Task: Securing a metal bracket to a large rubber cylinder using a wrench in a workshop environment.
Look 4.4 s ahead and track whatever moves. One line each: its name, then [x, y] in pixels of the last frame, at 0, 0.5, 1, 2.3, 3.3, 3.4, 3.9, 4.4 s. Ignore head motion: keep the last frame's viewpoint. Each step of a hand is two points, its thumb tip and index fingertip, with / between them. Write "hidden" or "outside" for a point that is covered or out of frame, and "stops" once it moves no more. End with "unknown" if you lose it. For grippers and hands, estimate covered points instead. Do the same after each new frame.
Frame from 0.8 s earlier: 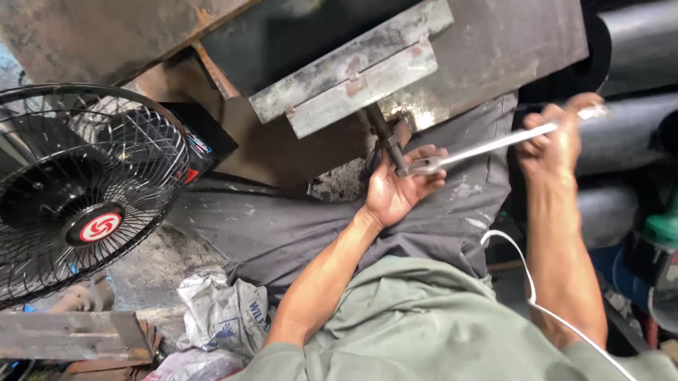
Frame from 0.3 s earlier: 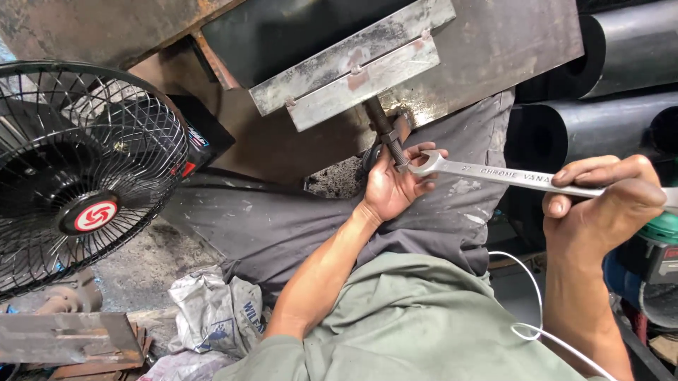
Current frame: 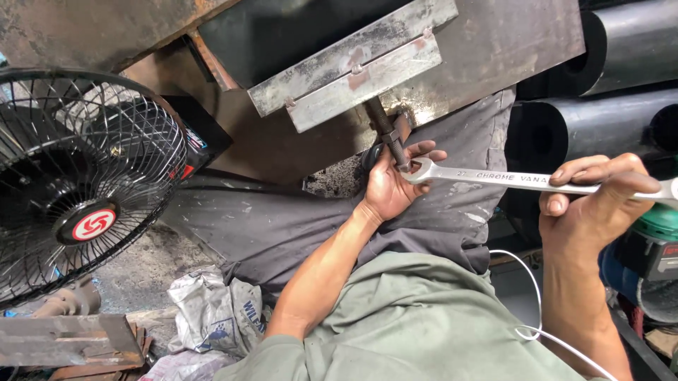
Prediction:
large chrome combination wrench: [532, 181] [537, 183] [499, 135] [528, 173] [530, 169] [527, 168] [528, 160] [530, 141]
left hand: [385, 139]/[430, 144] [397, 140]/[429, 146] [400, 143]/[421, 149] [391, 139]/[436, 141] [386, 140]/[435, 147] [385, 139]/[435, 145] stops
right hand: [627, 185]/[582, 191] [595, 166]/[561, 180] [551, 85]/[537, 103] [527, 179]/[509, 147] [488, 184]/[535, 166] [494, 183]/[543, 169] [476, 172]/[524, 166] [506, 151]/[535, 140]

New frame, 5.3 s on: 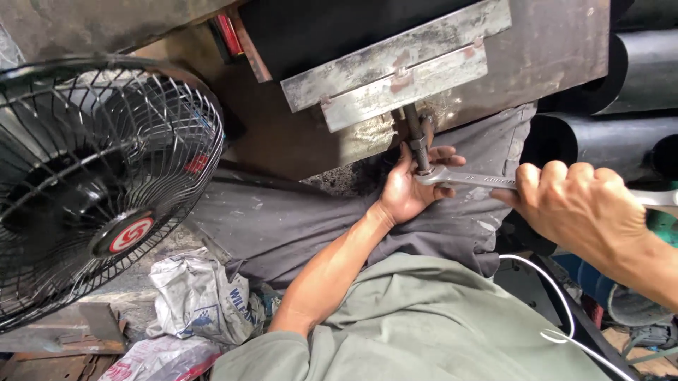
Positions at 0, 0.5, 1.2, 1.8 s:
large chrome combination wrench: [542, 188] [516, 143] [545, 198] [516, 137]
right hand: [502, 198]/[555, 191] [502, 158]/[521, 138] [523, 191]/[547, 190] [495, 151]/[522, 133]

